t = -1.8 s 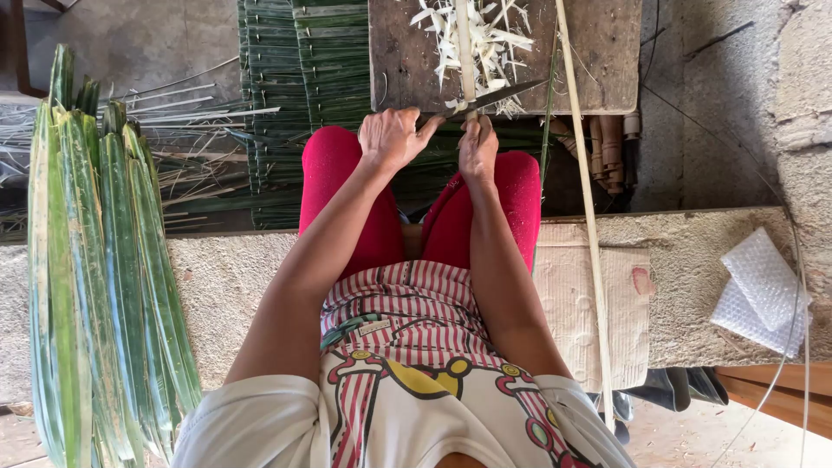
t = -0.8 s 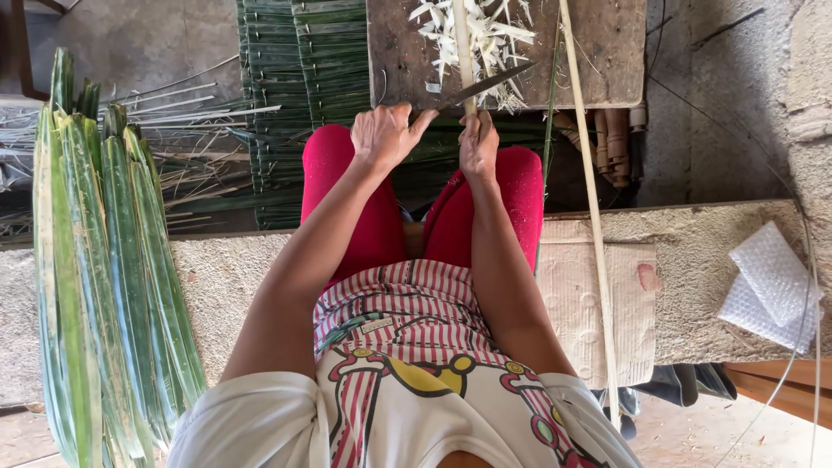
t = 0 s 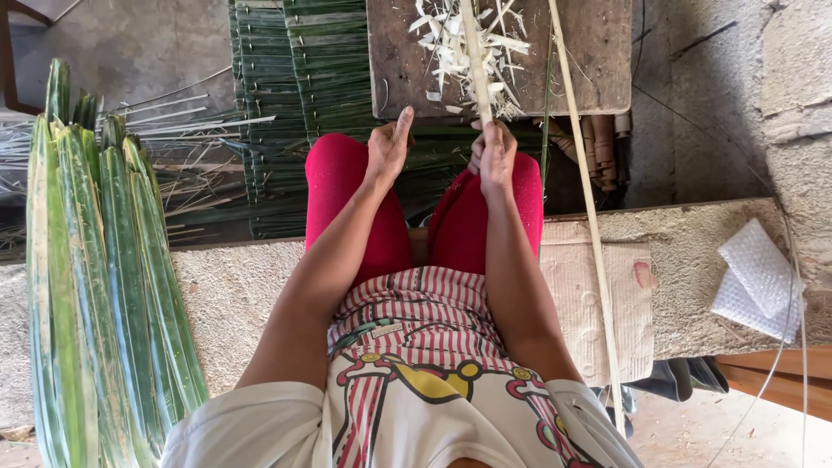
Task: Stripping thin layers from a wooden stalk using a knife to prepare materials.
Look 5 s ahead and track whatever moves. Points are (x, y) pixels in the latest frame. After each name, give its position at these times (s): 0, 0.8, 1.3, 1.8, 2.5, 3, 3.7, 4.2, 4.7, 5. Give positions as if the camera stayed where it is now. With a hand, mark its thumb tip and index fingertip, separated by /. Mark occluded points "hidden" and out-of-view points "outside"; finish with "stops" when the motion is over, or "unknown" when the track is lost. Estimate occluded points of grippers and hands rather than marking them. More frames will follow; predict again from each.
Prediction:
knife: (447, 77) (467, 114) (477, 14) (479, 26) (483, 42) (489, 100) (483, 99) (466, 93) stops
green stalk with pale inner side: (477, 70) (543, 78) (575, 124) (614, 166) (616, 174) (641, 218) (645, 214) (629, 193) (638, 209) (588, 245)
left hand: (408, 111)/(414, 148) (439, 144)/(420, 147) (434, 39)/(425, 47) (474, 71)/(461, 83) (460, 58)/(446, 57) (465, 123)/(436, 139) (453, 134)/(446, 140) (439, 131)/(425, 146) (441, 125)/(435, 134) (446, 128)/(438, 134)
right hand: (490, 122)/(475, 126) (569, 138)/(564, 117) (608, 211)/(601, 184) (639, 233)/(631, 208) (641, 257)/(646, 238) (680, 335)/(689, 319) (656, 236)/(667, 222) (611, 155)/(619, 137) (640, 225)/(630, 230) (599, 300)/(582, 311)

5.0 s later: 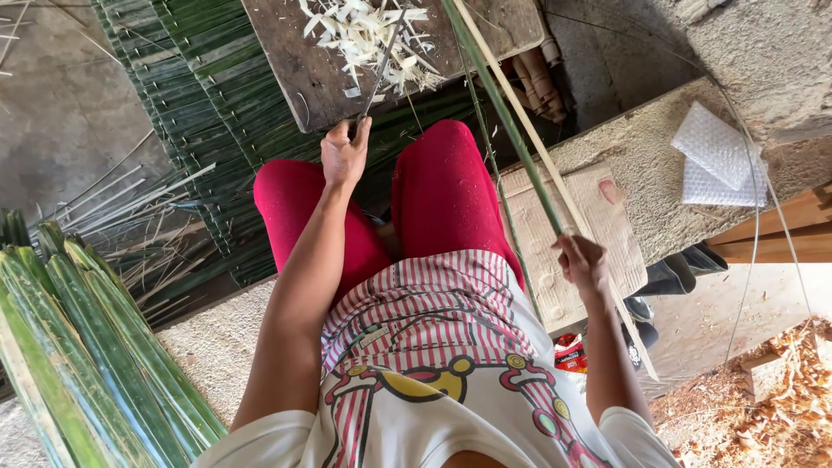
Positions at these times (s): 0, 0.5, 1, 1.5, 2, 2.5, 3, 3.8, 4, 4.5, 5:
knife: (377, 79) (389, 97) (389, 92) (387, 94) (387, 91) (381, 80) (369, 41) (440, 75) (437, 78) (313, 62) (323, 52)
green stalk with pale inner side: (538, 185) (500, 171) (503, 174) (485, 158) (463, 128) (491, 152) (476, 161) (467, 169) (451, 167) (453, 165) (439, 165)
left hand: (365, 120)/(361, 129) (380, 125)/(371, 132) (379, 123)/(367, 128) (374, 126)/(368, 128) (371, 125)/(367, 128) (366, 123)/(362, 131) (370, 72)/(374, 105) (424, 112)/(432, 134) (421, 120)/(428, 140) (321, 84)/(330, 76) (350, 75)/(352, 73)
right hand: (564, 232)/(554, 248) (558, 264)/(557, 280) (551, 260)/(559, 265) (488, 115)/(496, 110) (440, 92)/(437, 98) (503, 182)/(504, 184) (516, 236)/(511, 229) (484, 170)/(479, 166) (454, 175)/(449, 186) (471, 195)/(458, 195) (473, 204)/(460, 204)

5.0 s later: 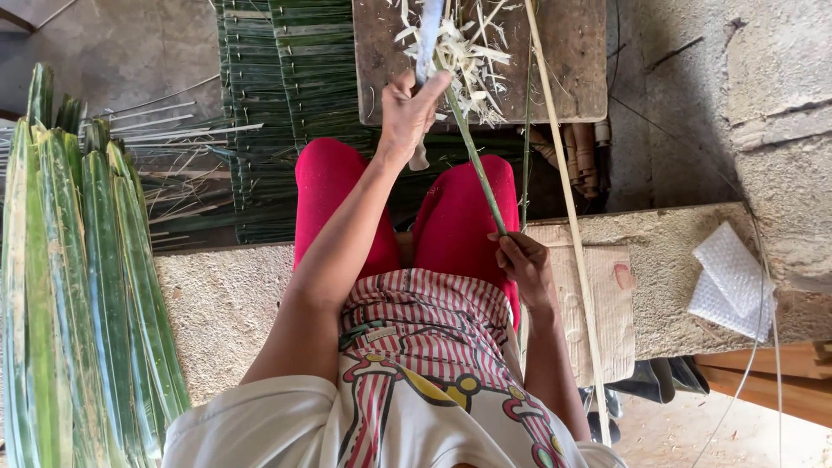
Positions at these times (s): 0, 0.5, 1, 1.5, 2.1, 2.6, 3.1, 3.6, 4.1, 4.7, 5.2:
knife: (425, 55) (422, 53) (423, 51) (427, 52) (435, 48) (441, 46) (442, 49) (443, 52) (433, 48) (449, 57) (475, 70)
left hand: (441, 83)/(441, 83) (452, 75)/(419, 93) (452, 70)/(438, 90) (450, 66)/(419, 94) (456, 68)/(438, 86) (461, 70)/(424, 86) (449, 75)/(429, 95) (430, 66)/(433, 104) (422, 56)/(447, 96) (440, 70)/(442, 111) (458, 93)/(473, 119)
right hand: (503, 239)/(491, 236) (502, 241)/(490, 237) (501, 242)/(489, 238) (500, 241)/(486, 238) (499, 240)/(486, 239) (499, 241)/(488, 241) (502, 241)/(490, 240) (501, 242)/(487, 240) (497, 237)/(482, 237) (491, 220)/(478, 221) (494, 207)/(479, 211)

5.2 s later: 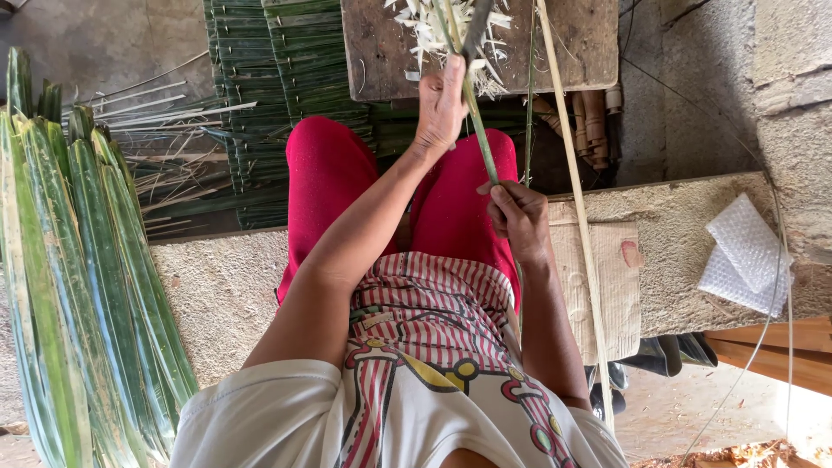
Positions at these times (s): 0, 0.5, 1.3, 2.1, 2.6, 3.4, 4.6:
knife: (473, 39) (491, 56) (510, 44) hidden hidden (444, 2) (448, 9)
green stalk with pale inner side: (491, 169) (495, 164) (515, 200) (511, 195) (498, 195) (490, 195) (488, 190)
left hand: (455, 67)/(472, 95) (474, 80)/(469, 125) (491, 64)/(473, 108) outside/(463, 37) outside/(443, 27) (444, 9)/(434, 63) (448, 31)/(444, 78)
right hand: (495, 190)/(480, 194) (496, 174)/(479, 180) (552, 317)/(536, 309) (524, 298)/(513, 297) (524, 300)/(511, 322) (509, 274)/(500, 296) (505, 251)/(495, 276)

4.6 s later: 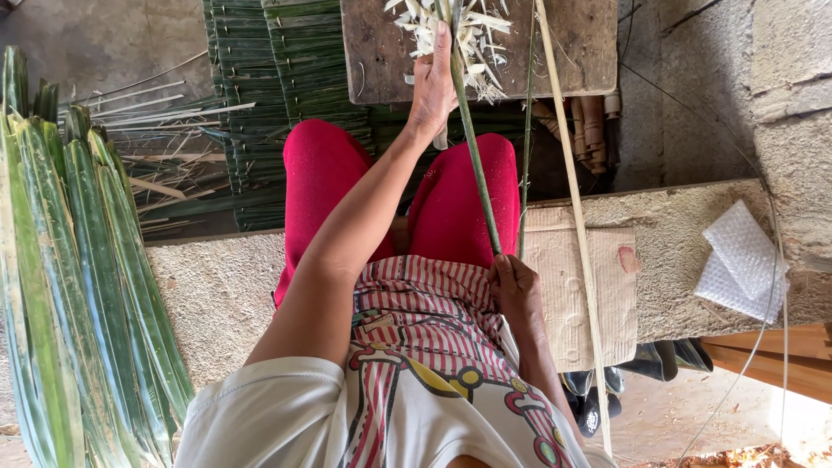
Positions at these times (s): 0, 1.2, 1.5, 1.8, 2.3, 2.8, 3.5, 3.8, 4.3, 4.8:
knife: (445, 16) (482, 50) (493, 58) (494, 63) (509, 44) (507, 40) (465, 18) (466, 20) (471, 24) (486, 28)
green stalk with pale inner side: (484, 195) (487, 184) (489, 183) (489, 181) (503, 179) (505, 199) (496, 202) stops
left hand: (445, 37)/(441, 83) (470, 76)/(455, 115) (478, 88)/(462, 130) (478, 93)/(460, 129) (497, 70)/(489, 117) (496, 65)/(487, 109) (461, 33)/(456, 77) (464, 31)/(458, 73) (475, 37)/(468, 74) (479, 43)/(456, 85)
right hand: (500, 256)/(490, 280) (496, 213)/(490, 239) (494, 202)/(489, 229) (494, 196)/(488, 221) (537, 206)/(538, 194) (521, 298)/(520, 325) (517, 302)/(505, 321) (519, 300)/(509, 322) (516, 288)/(504, 308) (511, 271)/(500, 295)

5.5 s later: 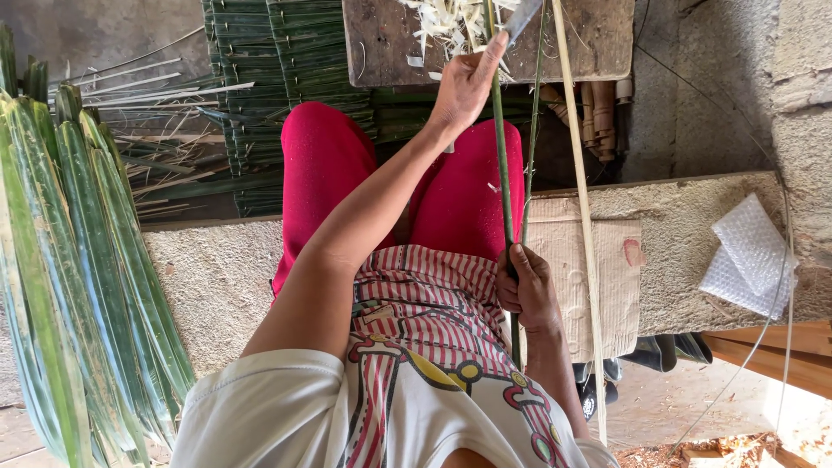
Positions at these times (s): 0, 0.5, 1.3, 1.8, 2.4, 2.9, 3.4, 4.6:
knife: (514, 26) (511, 30) (521, 63) (511, 43) (500, 14) (528, 16) (523, 18) (529, 61)
green stalk with pale inner side: (506, 189) (503, 192) (505, 186) (501, 186) (505, 187) (525, 194) (519, 195) (508, 190)
left hand: (497, 54)/(485, 94) (494, 59)/(483, 98) (499, 84)/(490, 122) (496, 68)/(482, 105) (498, 33)/(515, 60) (514, 40)/(498, 80) (508, 47)/(490, 83) (508, 86)/(489, 120)
right hand: (515, 246)/(502, 268) (513, 240)/(498, 260) (512, 218)/(498, 239) (507, 191)/(491, 206) (532, 258)/(508, 260) (537, 261)/(523, 287) (530, 247)/(518, 274) (517, 206)/(506, 231)

